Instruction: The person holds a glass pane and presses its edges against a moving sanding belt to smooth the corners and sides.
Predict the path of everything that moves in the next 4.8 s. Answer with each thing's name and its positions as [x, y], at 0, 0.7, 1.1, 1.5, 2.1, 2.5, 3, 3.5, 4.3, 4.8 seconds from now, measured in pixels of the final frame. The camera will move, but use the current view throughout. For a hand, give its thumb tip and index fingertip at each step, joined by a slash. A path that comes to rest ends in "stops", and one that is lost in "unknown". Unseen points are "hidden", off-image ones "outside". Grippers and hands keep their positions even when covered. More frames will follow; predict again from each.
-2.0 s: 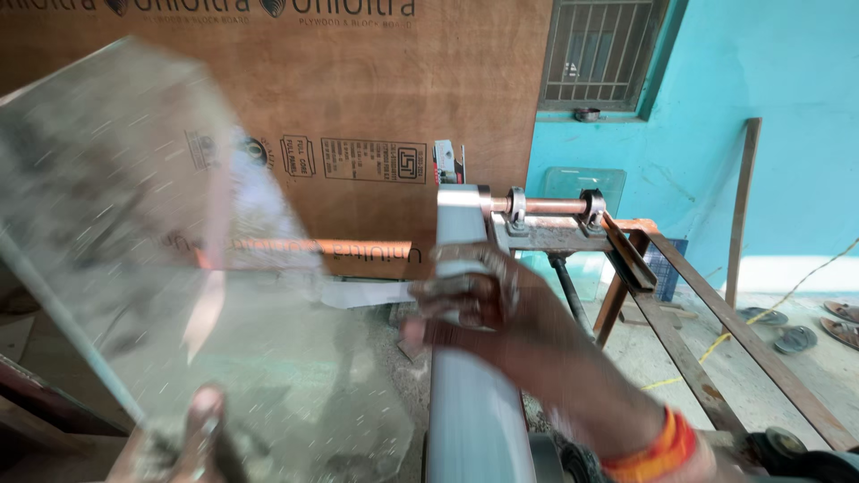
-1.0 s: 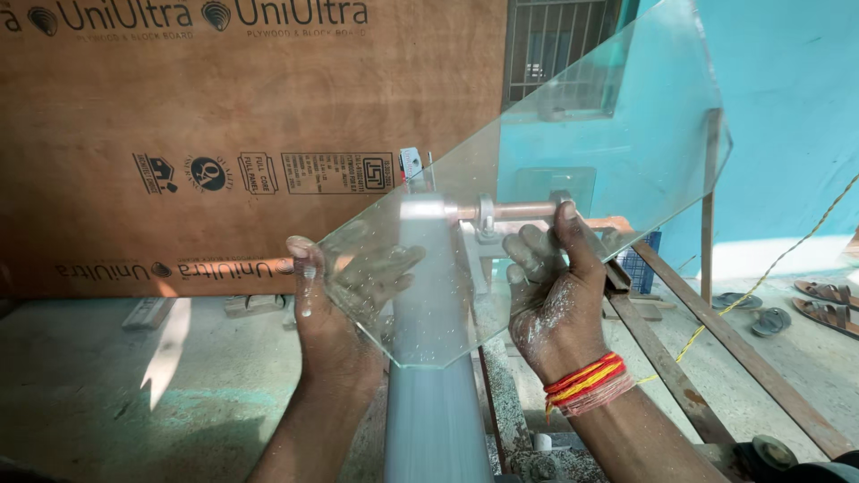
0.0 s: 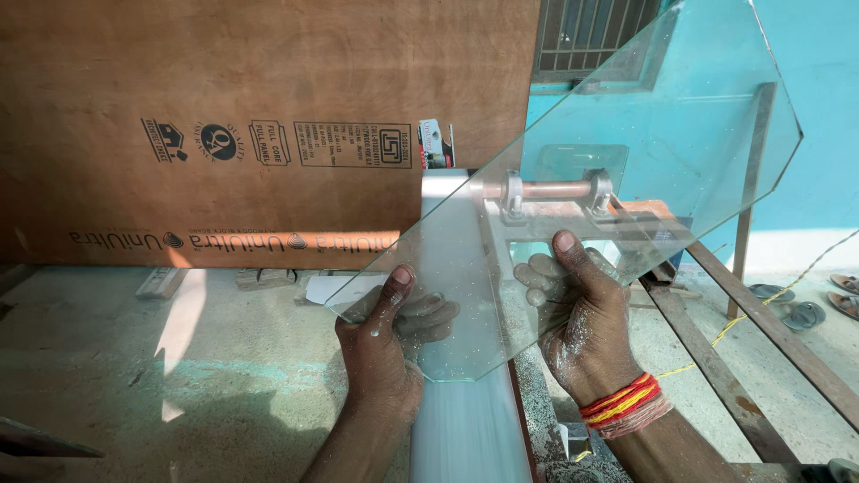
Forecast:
clear glass pane with cut corners: [584, 188] [578, 205] [586, 190] [578, 189] [559, 186] [543, 181] [528, 178] [508, 173] [496, 164] [494, 169]
left hand: [403, 277]/[410, 286] [390, 278]/[398, 289] [386, 285]/[386, 282] [385, 285]/[378, 277] [371, 286]/[374, 288] [360, 288]/[376, 291] [343, 292]/[362, 302] [326, 300]/[362, 301] [321, 306]/[361, 314] [324, 306]/[359, 305]
right hand: [562, 241]/[560, 256] [554, 253]/[546, 265] [555, 253]/[547, 260] [548, 254]/[545, 259] [532, 253]/[531, 248] [518, 256]/[514, 251] [495, 255]/[498, 254] [474, 255]/[479, 257] [461, 254]/[469, 267] [459, 252]/[468, 268]

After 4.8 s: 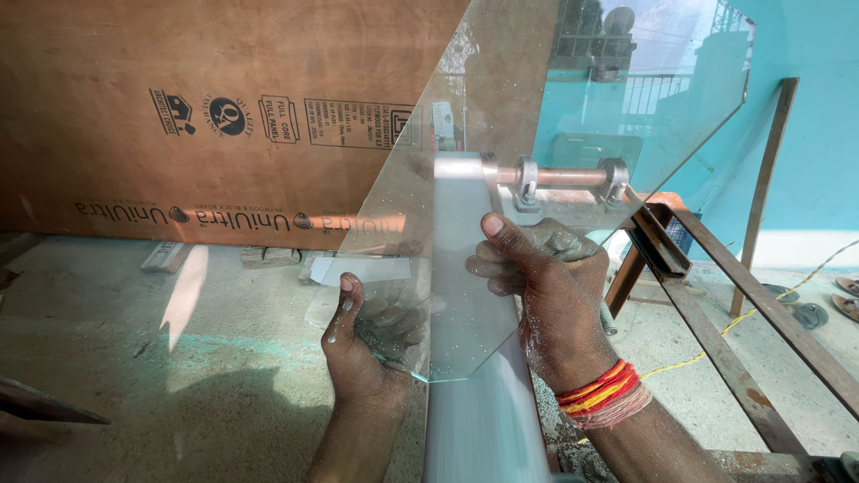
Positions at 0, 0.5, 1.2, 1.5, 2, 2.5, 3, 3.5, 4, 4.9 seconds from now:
clear glass pane with cut corners: [529, 142] [530, 144] [527, 146] [526, 145] [525, 142] [529, 138] [536, 137] [542, 136] [546, 133] [492, 143]
left hand: [345, 277]/[377, 280] [351, 274]/[384, 292] [351, 274]/[386, 292] [353, 275]/[386, 290] [352, 278]/[385, 301] [351, 276]/[386, 298] [349, 277]/[378, 277] [346, 285]/[365, 274] [345, 285]/[358, 272] [329, 284]/[366, 316]
right hand: [490, 225]/[497, 243] [493, 221]/[503, 245] [492, 222]/[499, 238] [490, 222]/[498, 234] [489, 222]/[497, 235] [491, 222]/[500, 237] [494, 224]/[505, 234] [497, 228]/[512, 252] [500, 228]/[510, 245] [460, 220]/[475, 244]

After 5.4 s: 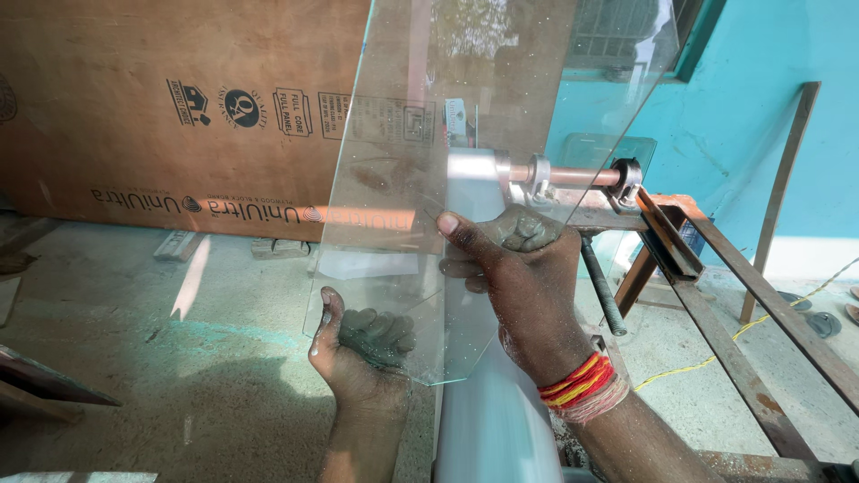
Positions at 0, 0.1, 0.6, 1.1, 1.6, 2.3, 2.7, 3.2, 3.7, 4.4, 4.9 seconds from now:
clear glass pane with cut corners: [470, 142] [462, 142] [446, 144] [462, 135] [474, 129] [484, 129] [488, 131] [498, 127] [524, 130] [622, 160] [636, 166]
left hand: [318, 293]/[358, 328] [315, 296]/[353, 336] [305, 310]/[348, 337] [312, 307]/[355, 333] [317, 306]/[363, 319] [323, 304]/[367, 318] [325, 302]/[366, 320] [329, 297]/[367, 316] [341, 288]/[364, 284] [411, 252]/[426, 277] [430, 249]/[433, 260]
right hand: [447, 225]/[463, 243] [442, 227]/[457, 248] [434, 234]/[453, 260] [441, 233]/[455, 253] [456, 236]/[469, 256] [457, 235]/[473, 257] [457, 236]/[476, 256] [468, 234]/[485, 254] [485, 231]/[501, 247] [590, 224]/[582, 237] [605, 227]/[587, 241]

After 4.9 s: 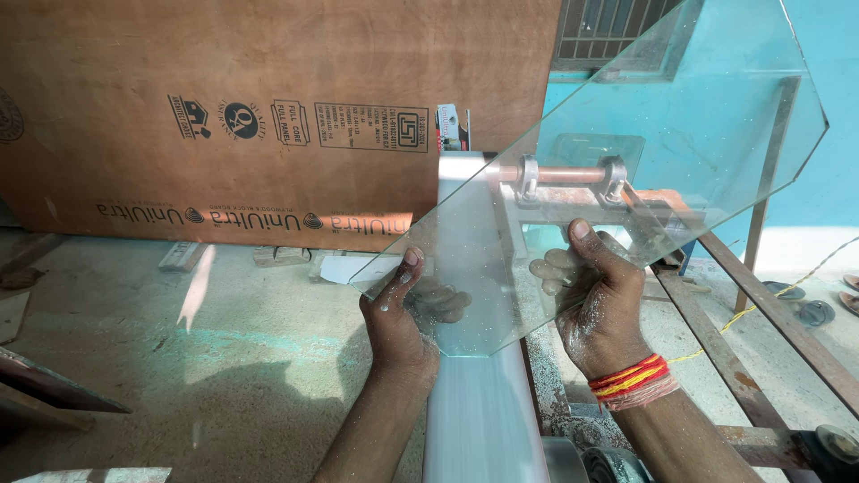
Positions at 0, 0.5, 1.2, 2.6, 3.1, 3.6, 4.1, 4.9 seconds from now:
clear glass pane with cut corners: [607, 166] [609, 167] [592, 164] [605, 169] [614, 177] [596, 171] [577, 186] [593, 180]
left hand: [416, 252]/[421, 262] [421, 252]/[428, 264] [409, 253]/[419, 261] [408, 256]/[398, 249] [413, 262]/[393, 249] [417, 249]/[423, 266] [419, 241]/[420, 261] [416, 249]/[418, 261]
right hand: [582, 225]/[567, 239] [585, 226]/[571, 237] [573, 225]/[563, 241] [578, 231]/[573, 255] [583, 239]/[570, 248] [578, 227]/[569, 245] [574, 228]/[560, 251] [579, 231]/[573, 254]

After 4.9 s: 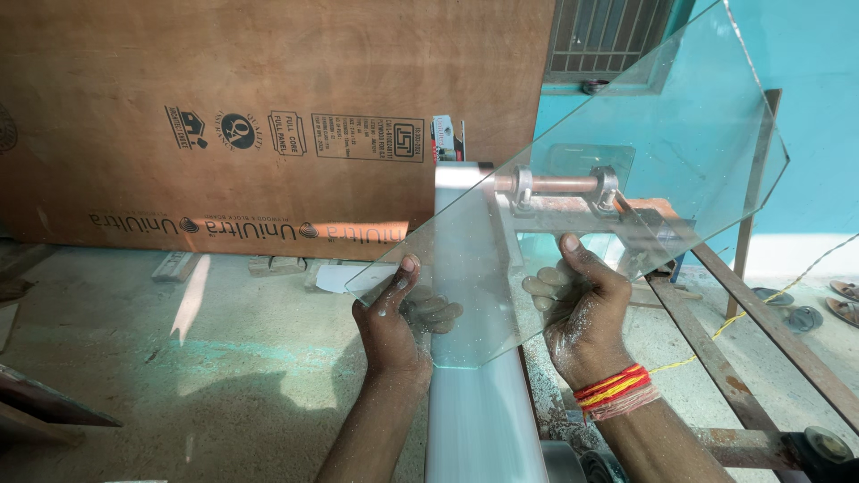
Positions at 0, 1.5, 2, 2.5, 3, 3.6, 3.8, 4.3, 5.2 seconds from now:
left hand: [414, 258]/[415, 269] [413, 264]/[402, 260] [413, 268]/[401, 263] [415, 269]/[399, 264] [419, 267]/[405, 263] [420, 263]/[411, 269] [416, 262]/[411, 270] [413, 264]/[403, 272] [411, 266]/[403, 264]

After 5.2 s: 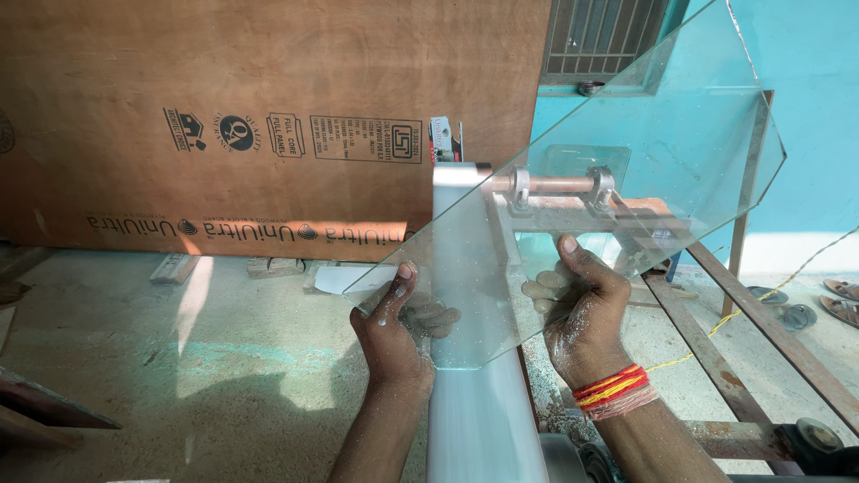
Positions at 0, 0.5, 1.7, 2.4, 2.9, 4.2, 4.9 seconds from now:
clear glass pane with cut corners: [582, 190] [585, 191] [596, 186] [571, 183] [515, 259] [507, 160] [470, 149]
left hand: [408, 266]/[400, 264] [412, 266]/[403, 265] [413, 265]/[404, 266] [418, 251]/[428, 256] [417, 271]/[426, 275] [462, 260]/[448, 269] [453, 270]/[428, 287]
right hand: [572, 241]/[556, 254] [576, 242]/[560, 257] [579, 239]/[569, 263] [587, 212]/[579, 223] [565, 240]/[557, 236] [532, 208]/[529, 207] [478, 273]/[499, 281]

